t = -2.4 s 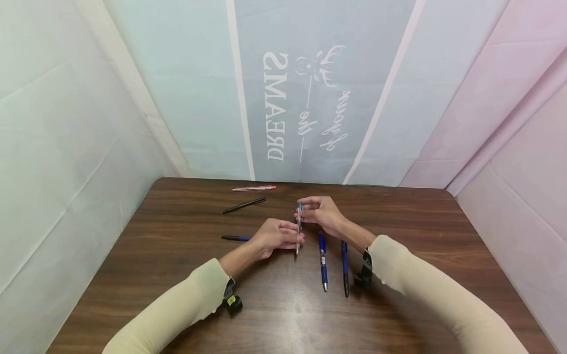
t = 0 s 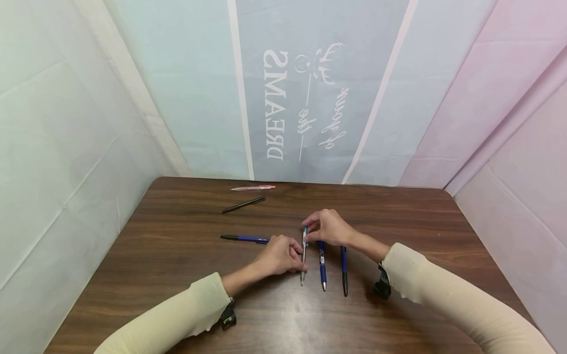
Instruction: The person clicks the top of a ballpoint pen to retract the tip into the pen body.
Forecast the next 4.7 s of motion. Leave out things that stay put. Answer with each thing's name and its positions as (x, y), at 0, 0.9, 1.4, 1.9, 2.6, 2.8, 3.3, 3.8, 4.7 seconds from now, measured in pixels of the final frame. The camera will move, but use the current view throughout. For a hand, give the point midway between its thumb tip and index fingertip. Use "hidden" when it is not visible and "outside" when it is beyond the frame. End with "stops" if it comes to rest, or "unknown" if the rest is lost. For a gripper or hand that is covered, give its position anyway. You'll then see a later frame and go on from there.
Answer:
left hand: (309, 265) (309, 265) (300, 256) (288, 244) (268, 235) (260, 235) (243, 234) (237, 236) (238, 240)
right hand: (307, 235) (305, 236) (302, 230) (293, 229) (283, 234) (281, 234) (276, 237) (270, 240) (269, 241)

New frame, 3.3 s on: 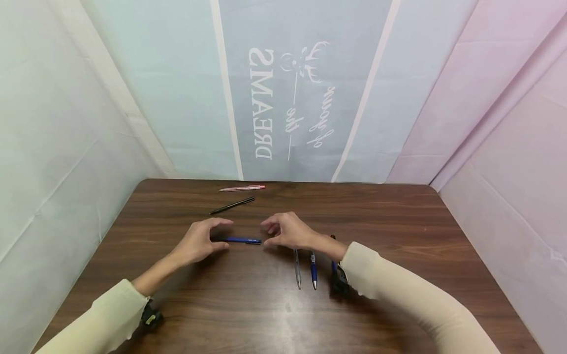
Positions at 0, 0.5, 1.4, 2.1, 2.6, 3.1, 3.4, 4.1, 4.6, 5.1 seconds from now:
blue pen with black grip: (236, 240) (236, 240) (235, 241) (237, 234) (244, 238) (253, 257) (260, 253) (268, 227) stops
left hand: (232, 236) (226, 237) (227, 241) (229, 238) (236, 237) (250, 245) (260, 246) (268, 240) stops
right hand: (265, 237) (260, 241) (258, 241) (261, 234) (264, 221) (265, 212) stops

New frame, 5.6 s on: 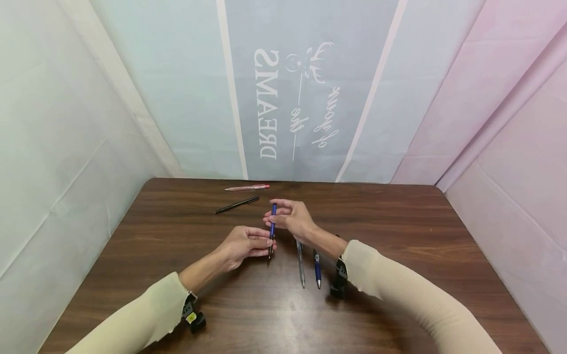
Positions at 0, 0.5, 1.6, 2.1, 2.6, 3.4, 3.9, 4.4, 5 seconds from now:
blue pen with black grip: (272, 233) (275, 237) (279, 251) (279, 253) (279, 254) (278, 256) stops
left hand: (275, 241) (278, 247) (282, 262) (282, 267) (283, 268) (283, 269) (282, 271) (280, 268) (270, 255)
right hand: (274, 209) (277, 213) (282, 228) (282, 231) (283, 234) (281, 237) (280, 238) (280, 235) (279, 219)

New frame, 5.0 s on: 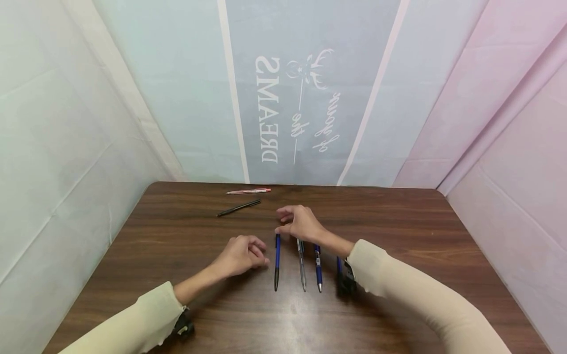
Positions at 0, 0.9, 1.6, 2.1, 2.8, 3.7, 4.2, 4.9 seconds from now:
black pen: (239, 208) (239, 208) (239, 208) (239, 208) (240, 206) (245, 205) (250, 206) (253, 211)
left hand: (269, 258) (244, 226) (232, 213) (229, 208) (229, 209) (236, 212) (244, 214) (253, 220)
right hand: (279, 222) (274, 207) (266, 203) (261, 203) (259, 203) (262, 196) stops

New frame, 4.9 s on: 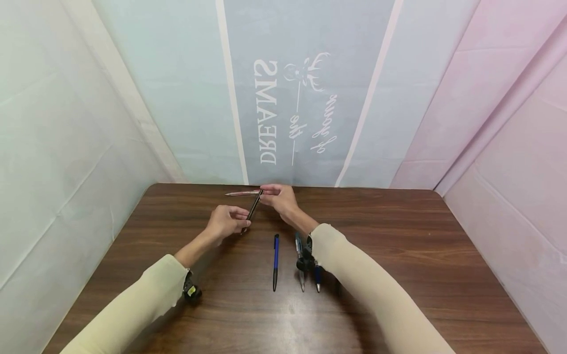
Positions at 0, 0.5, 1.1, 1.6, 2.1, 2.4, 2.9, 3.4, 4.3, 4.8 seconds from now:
black pen: (252, 211) (256, 217) (258, 223) (259, 226) (258, 227) (259, 228) (258, 232) (258, 233) (257, 241) (256, 250)
left hand: (252, 221) (258, 223) (264, 230) (264, 232) (263, 233) (263, 233) (263, 236) (262, 238) (262, 249) (261, 260)
right hand: (264, 194) (262, 196) (261, 202) (262, 204) (261, 206) (262, 206) (261, 208) (261, 209) (263, 218) (262, 228)

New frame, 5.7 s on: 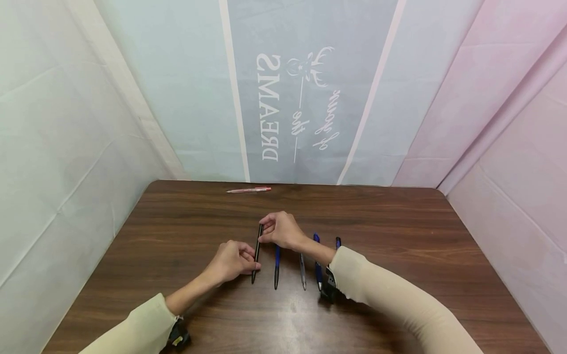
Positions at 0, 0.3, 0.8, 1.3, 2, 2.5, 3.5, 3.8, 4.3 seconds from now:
left hand: (261, 266) (261, 265) (261, 267) (261, 268) (261, 263) (247, 230) (241, 192) stops
right hand: (262, 234) (262, 235) (263, 237) (262, 238) (263, 234) (267, 211) (270, 190) stops

